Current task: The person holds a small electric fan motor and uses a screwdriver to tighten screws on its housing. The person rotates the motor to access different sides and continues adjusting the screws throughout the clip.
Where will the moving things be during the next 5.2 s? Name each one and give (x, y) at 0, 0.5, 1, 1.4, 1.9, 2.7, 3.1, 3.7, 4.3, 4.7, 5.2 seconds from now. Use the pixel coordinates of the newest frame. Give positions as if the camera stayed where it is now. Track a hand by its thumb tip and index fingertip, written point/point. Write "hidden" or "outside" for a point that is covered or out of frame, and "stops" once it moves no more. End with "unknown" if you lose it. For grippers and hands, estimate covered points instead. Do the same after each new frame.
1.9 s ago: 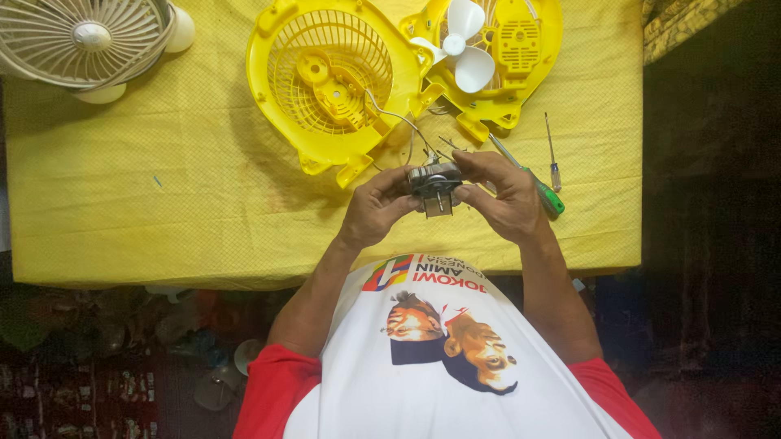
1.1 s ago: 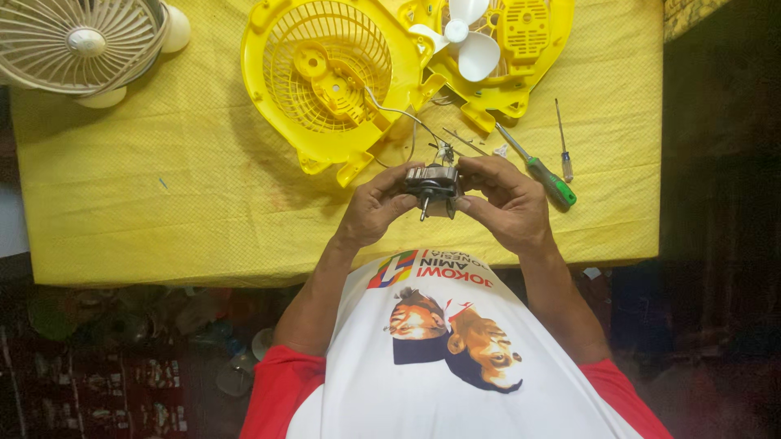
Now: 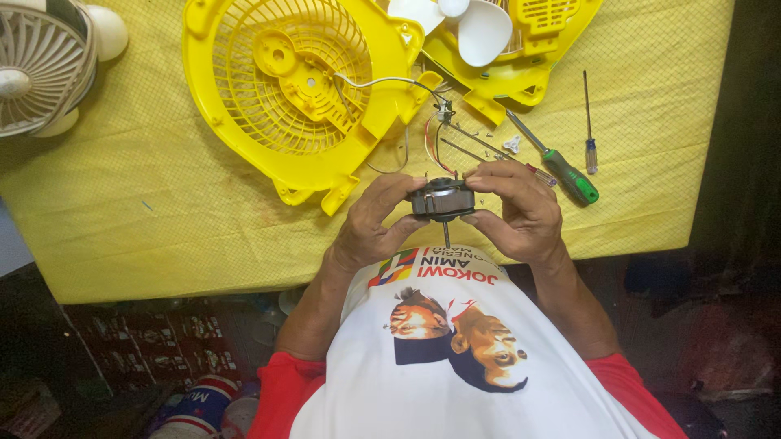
small black electric fan motor: (442, 200) (442, 200) (439, 207) (433, 198) (430, 201) (426, 206) (445, 202) (430, 188) (435, 189) (429, 185) (426, 183)
left hand: (426, 223)/(419, 179) (432, 224)/(420, 181) (427, 227)/(415, 190) (426, 225)/(407, 193) (423, 226)/(404, 194) (415, 230)/(413, 185) (425, 215)/(426, 178) (412, 202)/(411, 177) (420, 200)/(419, 178) (412, 198)/(412, 175) (409, 198)/(406, 170)
right hand: (464, 217)/(474, 182) (463, 220)/(481, 182) (469, 236)/(505, 191) (447, 238)/(445, 234) (443, 239)/(443, 238) (453, 222)/(454, 190) (472, 207)/(465, 185) (530, 183)/(526, 172) (484, 178)/(479, 175) (481, 176)/(481, 176) (479, 187)/(478, 181)

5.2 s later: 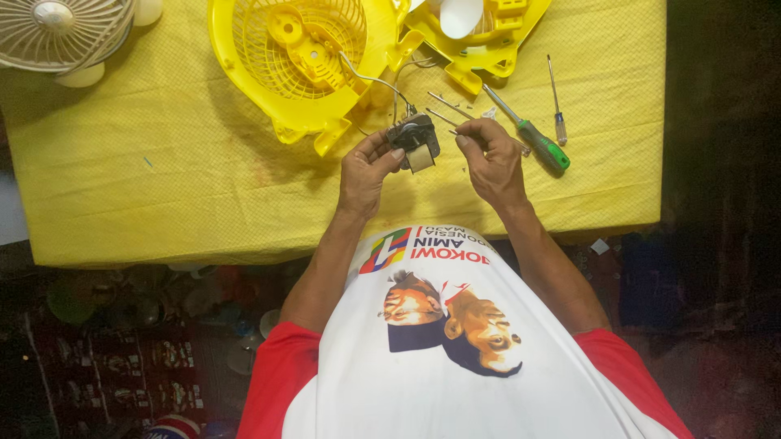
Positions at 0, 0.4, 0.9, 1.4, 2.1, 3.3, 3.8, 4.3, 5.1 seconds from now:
long metal screw: (455, 133) (438, 136) (428, 138) (427, 139) (429, 138) (432, 138) (432, 136) (428, 146) hidden
right hand: (461, 138)/(461, 134) (446, 144)/(449, 138) (435, 142)/(439, 138) (433, 147)/(436, 142) (435, 148)/(440, 148) (439, 144)/(441, 149) (438, 140)/(438, 144) (473, 124)/(467, 131) (473, 143)/(474, 144)

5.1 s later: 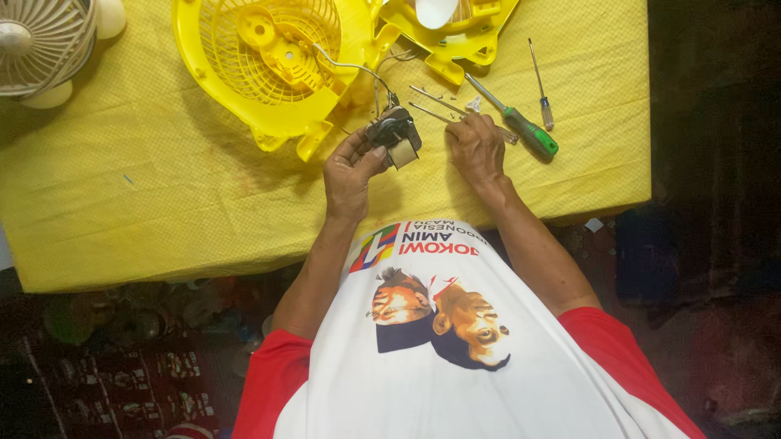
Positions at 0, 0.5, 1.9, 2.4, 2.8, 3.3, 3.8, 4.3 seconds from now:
long metal screw: (445, 127) (448, 126) (383, 141) (383, 142) hidden hidden hidden hidden
right hand: (451, 132)/(453, 133) (447, 129)/(451, 128) (391, 148)/(390, 141) (392, 149)/(391, 141) (388, 151)/(391, 145) (387, 151)/(397, 146) (392, 147)/(399, 144) (386, 150)/(397, 141)

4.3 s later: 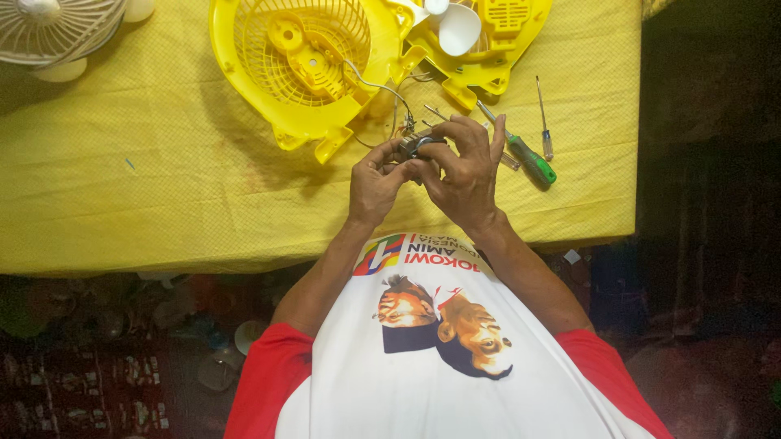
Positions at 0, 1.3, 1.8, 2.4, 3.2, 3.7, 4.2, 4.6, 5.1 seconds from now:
small black electric fan motor: (417, 150) (424, 156) (422, 154) (415, 154) (400, 137) (390, 129) (376, 120) (365, 109) (362, 108)
green-handled screwdriver: (519, 146) (513, 140) (466, 146) (453, 148) (455, 142) (457, 139) (458, 152) (451, 165) (448, 166)
left hand: (415, 163)/(411, 144) (409, 163)/(412, 143) (407, 162)/(410, 140) (407, 167)/(409, 142) (394, 147)/(391, 121) (383, 140)/(379, 114) (378, 135)/(362, 107) (368, 125)/(347, 95) (367, 124)/(346, 96)
right hand: (411, 165)/(423, 158) (514, 151)/(519, 139) (464, 141)/(461, 126) (439, 157)/(447, 132) (452, 154)/(453, 120) (470, 152)/(465, 107) (465, 191)/(466, 146) (463, 197)/(465, 173) (460, 193)/(463, 169)

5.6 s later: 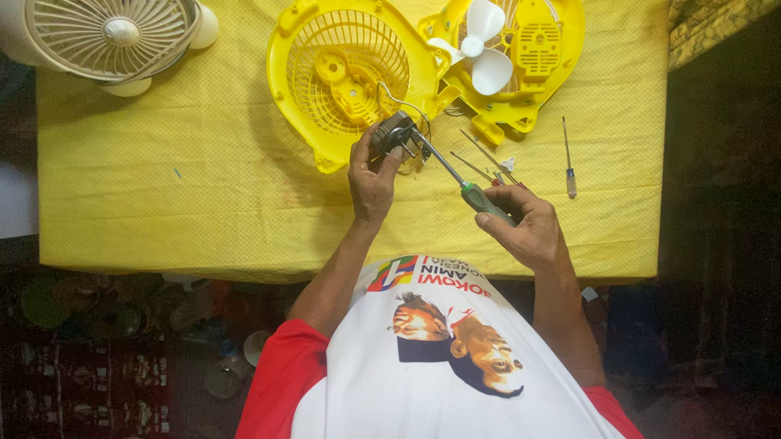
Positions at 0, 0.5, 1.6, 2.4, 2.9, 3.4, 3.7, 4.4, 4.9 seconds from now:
right hand: (481, 218)/(483, 199) (479, 214)/(478, 199) (486, 214)/(489, 198) (487, 208)/(484, 198) (489, 206)/(487, 197) (477, 213)/(486, 194) (485, 200)/(484, 189) (478, 220)/(498, 191) (476, 223)/(493, 188)

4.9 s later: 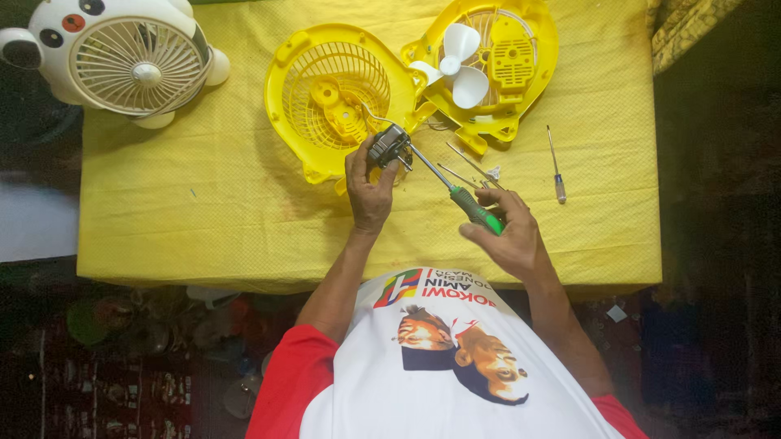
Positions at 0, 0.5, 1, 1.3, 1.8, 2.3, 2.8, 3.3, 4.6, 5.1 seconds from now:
right hand: (468, 231)/(483, 198) (470, 222)/(471, 198) (482, 205)/(468, 203) (467, 225)/(478, 204) (457, 235)/(473, 204) (461, 235)/(471, 202) (483, 212)/(469, 205) (486, 212)/(469, 206) (480, 209)/(470, 206) (467, 222)/(478, 201)

